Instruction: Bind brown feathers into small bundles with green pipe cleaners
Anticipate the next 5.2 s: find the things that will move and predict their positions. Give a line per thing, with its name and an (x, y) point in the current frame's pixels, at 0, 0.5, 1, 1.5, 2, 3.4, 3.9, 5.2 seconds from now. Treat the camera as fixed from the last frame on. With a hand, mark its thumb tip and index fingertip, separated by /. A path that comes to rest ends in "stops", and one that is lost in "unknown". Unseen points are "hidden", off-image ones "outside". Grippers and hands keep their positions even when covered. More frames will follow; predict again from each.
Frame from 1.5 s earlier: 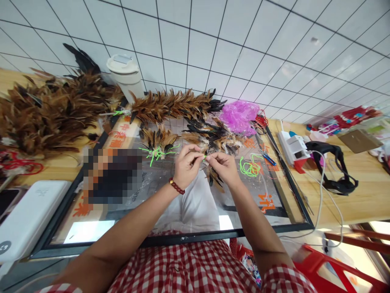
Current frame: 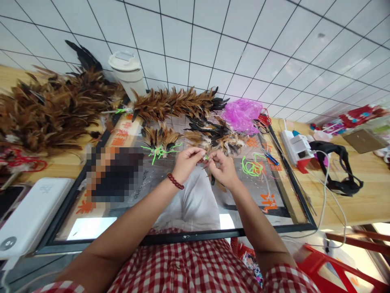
brown feather bundle with green pipe cleaner: (204, 156) (198, 151) (199, 146) (168, 131) (167, 139) stops
small bunch of brown and black feathers: (214, 178) (214, 178) (214, 178) (214, 178) (214, 178) (216, 172) (211, 161) (207, 171)
left hand: (207, 153)/(205, 153) (194, 142)/(190, 148) (198, 145)/(195, 150) (206, 166)/(201, 171) (201, 172)/(196, 176) (217, 165)/(210, 169) (207, 153)/(205, 155) (219, 165)/(215, 172)
right hand: (209, 162)/(208, 162) (210, 162)/(208, 156) (211, 145)/(208, 147) (176, 122)/(169, 124) (189, 139)/(183, 139) (215, 164)/(218, 166) (216, 164)/(221, 170) (215, 163)/(212, 159)

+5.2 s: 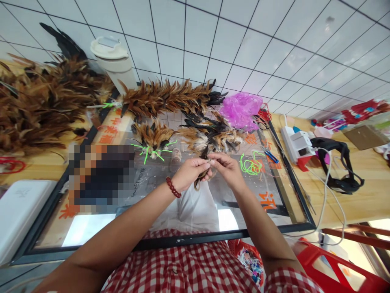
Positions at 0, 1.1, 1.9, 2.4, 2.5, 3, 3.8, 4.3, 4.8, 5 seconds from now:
left hand: (215, 164)/(211, 173) (214, 164)/(213, 169) (213, 163)/(213, 169) (215, 165)/(212, 170) (215, 163)/(213, 170) (213, 162)/(210, 167) (213, 160)/(214, 161) (205, 153)/(203, 157) (213, 163)/(211, 169) (215, 169)/(212, 177)
right hand: (211, 162)/(208, 157) (216, 158)/(211, 151) (218, 157)/(214, 150) (213, 160)/(210, 158) (213, 160)/(211, 165) (214, 164)/(205, 155) (220, 157)/(217, 161) (219, 171)/(215, 170) (215, 167)/(212, 167) (215, 166)/(211, 167)

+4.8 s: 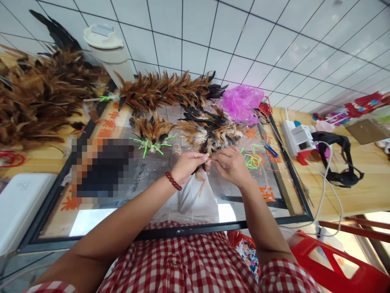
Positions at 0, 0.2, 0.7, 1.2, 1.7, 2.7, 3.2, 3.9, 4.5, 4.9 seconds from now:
small bunch of brown and black feathers: (200, 165) (201, 166) (198, 154) (197, 154) (198, 151) (205, 165) (195, 159) (200, 159) (203, 161) (204, 162)
left hand: (213, 157)/(211, 163) (214, 162)/(212, 170) (197, 143)/(199, 144) (196, 141)/(196, 144) (198, 141)/(198, 144) (217, 160)/(213, 169) (203, 147)/(202, 151) (205, 147)/(205, 149) (211, 153)/(210, 159) (212, 153)/(212, 158)
right hand: (215, 161)/(211, 161) (215, 160)/(211, 160) (200, 165)/(202, 164) (205, 163)/(206, 157) (212, 156)/(212, 162) (212, 156)/(211, 159) (210, 172)/(206, 170) (213, 156)/(213, 158) (217, 153)/(216, 155) (214, 153)/(213, 155)

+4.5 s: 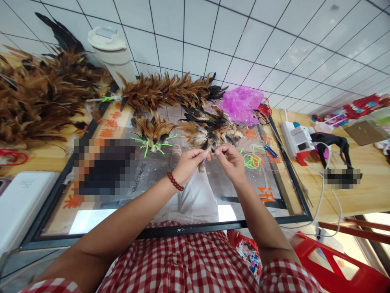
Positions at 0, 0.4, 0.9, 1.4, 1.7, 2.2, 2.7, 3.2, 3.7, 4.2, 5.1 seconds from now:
small bunch of brown and black feathers: (204, 160) (205, 162) (205, 163) (195, 157) (199, 157) (204, 160) (204, 163) (197, 160) (202, 163) (201, 161) (199, 161)
left hand: (212, 153)/(210, 158) (213, 153)/(212, 158) (214, 157)/(211, 163) (202, 145)/(202, 149) (206, 147)/(205, 150) (210, 152)/(209, 157) (215, 156)/(210, 163) (204, 147)/(202, 153) (210, 154)/(209, 160) (211, 153)/(208, 160) (209, 150)/(206, 158)
right hand: (217, 152)/(216, 155) (215, 153)/(213, 154) (217, 151)/(215, 153) (212, 153)/(212, 157) (205, 159)/(205, 161) (214, 152)/(211, 153) (212, 153)/(211, 156) (212, 170)/(211, 172) (212, 158)/(211, 158) (215, 155)/(214, 149) (217, 152)/(215, 152)

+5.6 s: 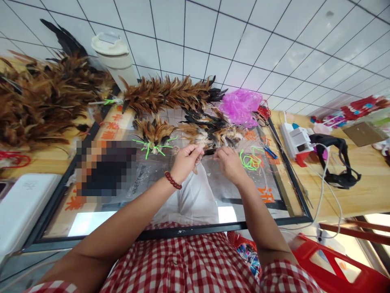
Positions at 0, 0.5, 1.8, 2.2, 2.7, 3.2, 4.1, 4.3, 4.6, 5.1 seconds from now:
small bunch of brown and black feathers: (197, 159) (201, 160) (208, 154) (214, 157) (215, 161) (218, 159) (216, 161) (218, 161) (216, 157) (202, 145)
left hand: (204, 148)/(203, 155) (208, 151)/(208, 160) (215, 146)/(213, 151) (220, 147)/(219, 151) (221, 150)/(219, 156) (223, 154)/(220, 161) (221, 157)/(220, 164) (224, 158)/(220, 166) (221, 155)/(219, 162) (205, 140)/(205, 145)
right hand: (215, 158)/(213, 159) (216, 155)/(214, 150) (221, 154)/(222, 157) (220, 158)/(220, 162) (220, 160)/(220, 160) (230, 155)/(228, 155) (224, 161)/(222, 160) (225, 160)/(224, 156) (225, 157)/(228, 149) (210, 146)/(209, 140)

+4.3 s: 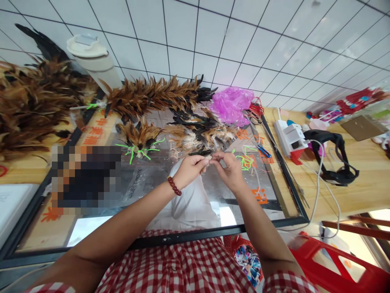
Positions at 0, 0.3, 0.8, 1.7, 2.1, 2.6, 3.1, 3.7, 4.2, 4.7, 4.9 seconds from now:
small bunch of brown and black feathers: (205, 163) (204, 159) (189, 147) (196, 151) (197, 152) (197, 155) (197, 160) (180, 149) (180, 148) (188, 148) (196, 143)
left hand: (211, 160)/(208, 169) (208, 157)/(207, 164) (191, 142)/(192, 146) (199, 148)/(198, 157) (200, 151)/(201, 158) (201, 151)/(200, 159) (202, 150)/(202, 159) (176, 137)/(180, 144) (176, 136)/(181, 143) (188, 136)/(190, 143) (201, 132)/(200, 141)
right hand: (213, 161)/(211, 157) (213, 159)/(216, 150) (196, 147)/(196, 142) (200, 148)/(199, 149) (205, 144)/(205, 147) (200, 152)/(195, 145) (203, 146)/(201, 148) (191, 141)/(188, 138) (205, 146)/(201, 143) (203, 140)/(202, 141) (206, 137)/(205, 131)

